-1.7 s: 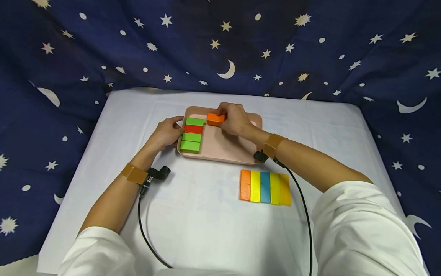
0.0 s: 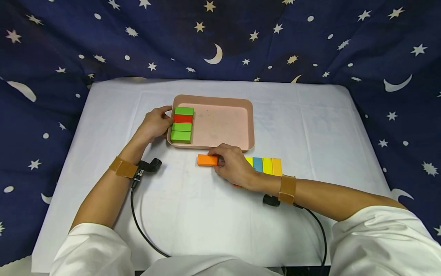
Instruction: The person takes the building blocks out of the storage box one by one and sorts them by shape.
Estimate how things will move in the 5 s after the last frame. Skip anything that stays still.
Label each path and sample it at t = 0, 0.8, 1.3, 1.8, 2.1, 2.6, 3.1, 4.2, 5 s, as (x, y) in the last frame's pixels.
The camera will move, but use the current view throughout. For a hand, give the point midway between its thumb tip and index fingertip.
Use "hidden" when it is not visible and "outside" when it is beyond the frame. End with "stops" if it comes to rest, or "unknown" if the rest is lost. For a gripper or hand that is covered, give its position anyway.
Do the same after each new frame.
green rectangular block: (184, 111) (184, 111) (183, 111) (188, 111) (192, 110) (198, 108) (204, 124) (206, 181) (205, 169)
right hand: (219, 161) (214, 131) (197, 110) (199, 113) (201, 113) (207, 109) (214, 127) (215, 185) (216, 172)

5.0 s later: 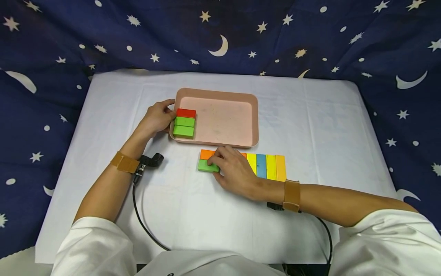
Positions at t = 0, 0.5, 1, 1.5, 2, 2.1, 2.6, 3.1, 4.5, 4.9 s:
red rectangular block: (186, 113) (186, 113) (185, 113) (191, 113) (197, 109) (198, 109) (199, 134) (201, 178) (207, 176) (208, 176)
right hand: (219, 169) (212, 136) (199, 114) (202, 115) (207, 111) (209, 111) (210, 139) (212, 184) (218, 181) (210, 157)

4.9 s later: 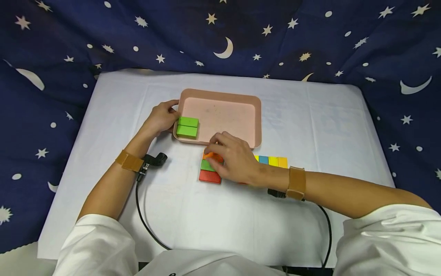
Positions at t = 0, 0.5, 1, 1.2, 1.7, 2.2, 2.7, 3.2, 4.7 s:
green rectangular block: (188, 122) (189, 122) (197, 120) (198, 120) (204, 116) (206, 139) (210, 172) (209, 197) (209, 186)
right hand: (213, 158) (203, 124) (209, 123) (212, 121) (218, 120) (222, 143) (228, 178) (224, 203) (220, 192)

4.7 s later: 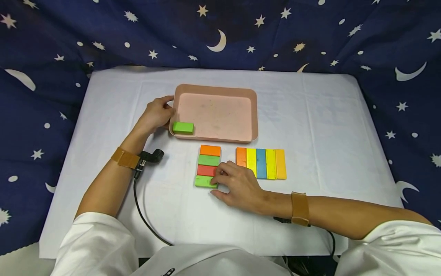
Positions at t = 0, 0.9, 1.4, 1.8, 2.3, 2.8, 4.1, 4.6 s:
green rectangular block: (183, 128) (183, 127) (189, 122) (202, 120) (210, 151) (203, 182) (203, 196) (203, 193)
right hand: (217, 187) (194, 128) (201, 123) (213, 122) (223, 153) (217, 187) (216, 202) (215, 196)

